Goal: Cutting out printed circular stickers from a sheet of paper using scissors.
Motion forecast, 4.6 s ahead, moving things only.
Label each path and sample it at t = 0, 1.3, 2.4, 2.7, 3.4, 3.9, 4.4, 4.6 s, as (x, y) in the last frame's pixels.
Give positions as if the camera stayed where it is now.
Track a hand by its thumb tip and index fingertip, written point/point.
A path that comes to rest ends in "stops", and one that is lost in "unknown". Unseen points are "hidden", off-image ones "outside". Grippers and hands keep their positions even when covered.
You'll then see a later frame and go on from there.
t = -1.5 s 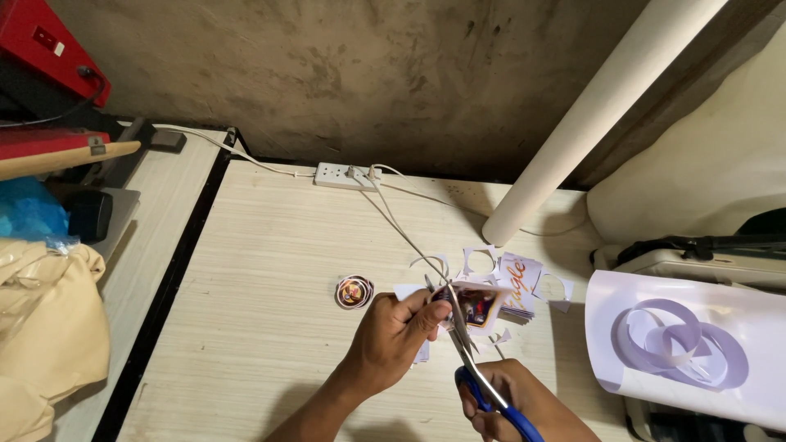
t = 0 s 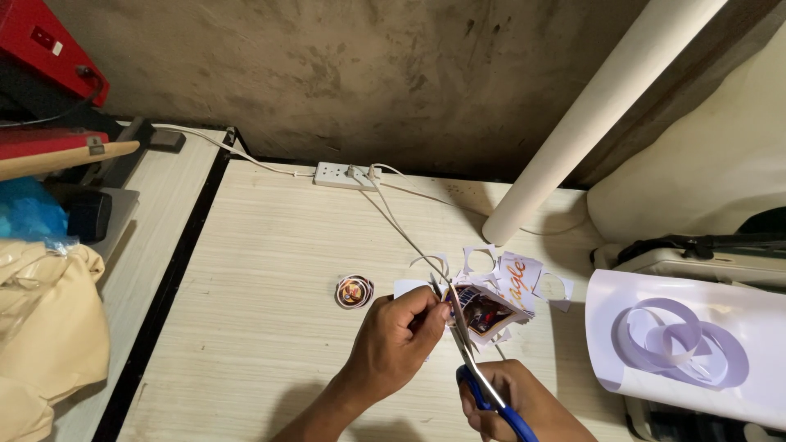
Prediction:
blue-handled scissors: (474, 368) (486, 369) (484, 368) (480, 364) (482, 363) (481, 364) (490, 362) (495, 365)
printed "NMR 1" sticker: (481, 313) (462, 317) (458, 323) (454, 319) (461, 331) (459, 331) stops
left hand: (450, 310)/(442, 325) (464, 340)/(479, 317) (459, 342)/(477, 320) (440, 311)/(437, 331) (447, 329)/(464, 302) (441, 325)/(461, 300) (442, 325)/(464, 316) (442, 325)/(463, 321)
right hand: (477, 416)/(481, 416) (482, 432)/(483, 422) (476, 420)/(473, 409) (468, 417)/(470, 404) (456, 406)/(460, 400) (465, 407)/(467, 401) (490, 414)/(502, 409) (504, 417)/(513, 408)

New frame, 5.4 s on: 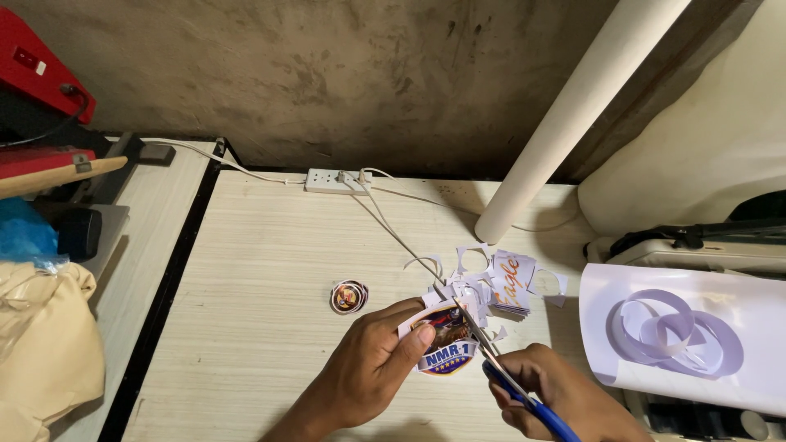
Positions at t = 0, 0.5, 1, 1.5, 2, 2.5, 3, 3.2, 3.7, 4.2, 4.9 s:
blue-handled scissors: (499, 366) (491, 368) (488, 373) (493, 371) (488, 367) (469, 342) (464, 332) (466, 329) (473, 332) (468, 334) (450, 335)
printed "NMR 1" sticker: (442, 338) (453, 347) (460, 349) (458, 350) (461, 342) (448, 304) (437, 299) (431, 301) (422, 306) (423, 304) (417, 292)
left hand: (433, 325)/(454, 321) (442, 338)/(457, 334) (443, 344)/(464, 329) (441, 342)/(462, 325) (445, 339)/(465, 322) (438, 305)/(456, 304) (423, 298)/(445, 295) (417, 297)/(439, 288) (413, 301)/(432, 291) (414, 300)/(431, 290) (413, 291)/(430, 308)
right hand: (509, 423)/(514, 405) (494, 432)/(484, 411) (472, 430)/(474, 415) (497, 427)/(491, 413) (476, 418)/(473, 405) (444, 372)/(443, 369) (446, 367)/(449, 366) (456, 368)/(462, 368) (479, 378)/(486, 370) (466, 379)/(476, 372) (433, 373)/(436, 368)

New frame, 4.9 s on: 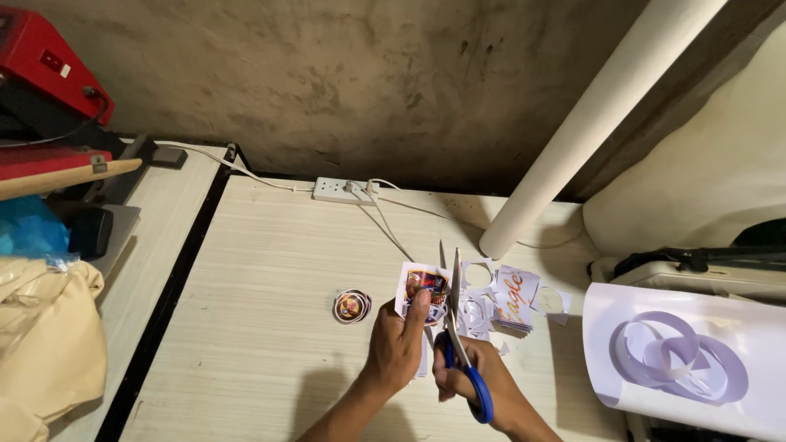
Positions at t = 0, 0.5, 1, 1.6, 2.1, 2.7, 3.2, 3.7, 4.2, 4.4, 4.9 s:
blue-handled scissors: (456, 339) (458, 336) (466, 344) (459, 350) (459, 350) (458, 349) (458, 348) (464, 343) (469, 337) (471, 340) (472, 344)
printed "NMR 1" sticker: (425, 295) (425, 292) (425, 284) (441, 285) (446, 285) (450, 286) (450, 286) (446, 278) (438, 292) (446, 303) (447, 305)
left hand: (422, 294)/(437, 312) (422, 291)/(428, 314) (427, 286)/(437, 285) (428, 270)/(442, 278) (429, 265)/(432, 287) (426, 261)/(415, 297) (425, 261)/(419, 296) (428, 268)/(430, 298) (433, 277)/(446, 288) (440, 299)/(457, 308) (440, 302)/(455, 306)
right hand: (438, 376)/(441, 372) (448, 376)/(448, 370) (464, 390)/(462, 380) (462, 403)/(464, 390) (467, 402)/(467, 391) (467, 400)/(471, 392) (467, 400)/(468, 392) (456, 391)/(456, 383) (460, 383)/(461, 378) (458, 383)/(458, 376) (451, 378)/(451, 370)

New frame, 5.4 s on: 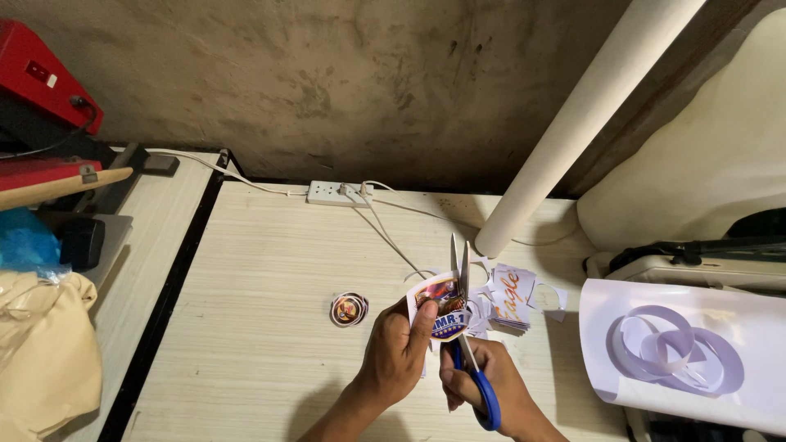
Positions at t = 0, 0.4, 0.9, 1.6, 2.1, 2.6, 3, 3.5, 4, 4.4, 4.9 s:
blue-handled scissors: (467, 343) (467, 342) (457, 341) (458, 345) (462, 346) (469, 346) (473, 347) (477, 348) (480, 348) (483, 348) (448, 355)
printed "NMR 1" sticker: (438, 307) (437, 307) (422, 296) (424, 308) (423, 305) (420, 301) (418, 301) (420, 301) (421, 300) (421, 301) (410, 298)
left hand: (432, 303)/(450, 308) (429, 302)/(448, 308) (414, 295)/(432, 296) (424, 308)/(438, 307) (416, 300)/(431, 302) (415, 296)/(426, 312) (417, 296)/(422, 316) (422, 295)/(423, 323) (423, 296)/(420, 324) (422, 297)/(423, 323) (427, 315)/(432, 285)
right hand: (444, 376)/(450, 378) (453, 374)/(458, 377) (440, 378)/(445, 380) (438, 386)/(439, 379) (449, 390)/(450, 381) (460, 394)/(464, 386) (471, 397)/(479, 391) (483, 401)/(489, 391) (488, 401)/(495, 389) (492, 396)/(502, 388) (435, 397)/(443, 400)

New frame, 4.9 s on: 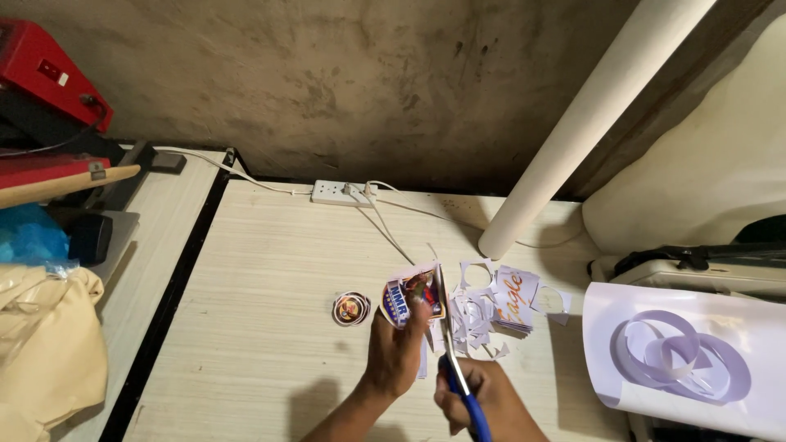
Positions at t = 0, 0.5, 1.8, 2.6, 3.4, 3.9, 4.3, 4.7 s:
blue-handled scissors: (451, 356) (454, 345) (464, 343) (468, 345) (455, 347) (462, 347) (471, 350) (476, 351)
printed "NMR 1" sticker: (414, 298) (424, 301) (429, 312) (428, 316) (421, 302) (423, 300) (425, 299) (430, 297)
left hand: (431, 316)/(437, 285) (428, 295)/(447, 300) (433, 306)/(445, 327) (431, 309)/(446, 329) (420, 308)/(442, 323) (421, 307)/(430, 331) (425, 302)/(439, 323) (433, 299)/(441, 323)
right hand: (437, 397)/(445, 400) (436, 385)/(439, 380) (445, 380)/(447, 375) (459, 384)/(463, 385) (436, 384)/(438, 379) (447, 390)/(448, 381) (467, 402)/(469, 390) (474, 404)/(477, 392)

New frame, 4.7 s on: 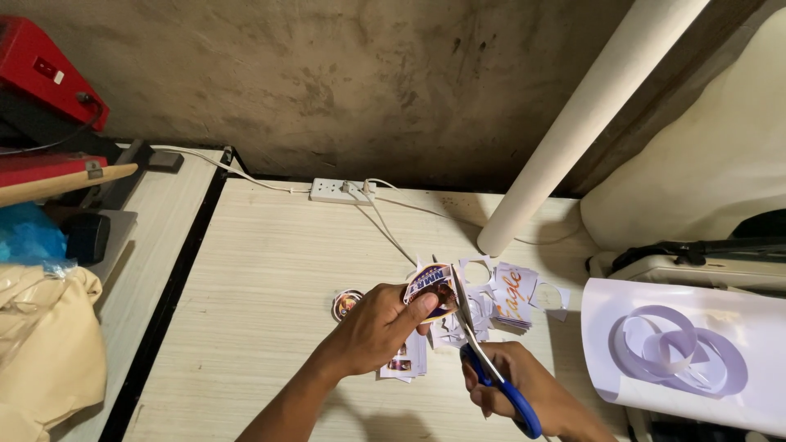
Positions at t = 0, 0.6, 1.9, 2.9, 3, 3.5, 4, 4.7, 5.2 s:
blue-handled scissors: (475, 346) (475, 346) (477, 349) (477, 350) (477, 348) (478, 349) (492, 349) (496, 353) (499, 353)
printed "NMR 1" sticker: (430, 293) (433, 292) (444, 312) (444, 315) (445, 315) (447, 311) stops
left hand: (433, 295)/(441, 319) (436, 297)/(445, 317) (447, 313)/(465, 332) (450, 318)/(467, 346) (451, 317)/(462, 350) (447, 311)/(463, 337) (446, 313)/(436, 341) (446, 313)/(451, 336) (447, 312)/(450, 337)
right hand: (474, 399)/(477, 387) (475, 396)/(477, 390) (466, 392)/(463, 380) (460, 391)/(462, 382) (458, 389)/(460, 380) (462, 385)/(460, 371) (495, 400)/(506, 393) (514, 418)/(526, 402) (525, 422)/(532, 404)

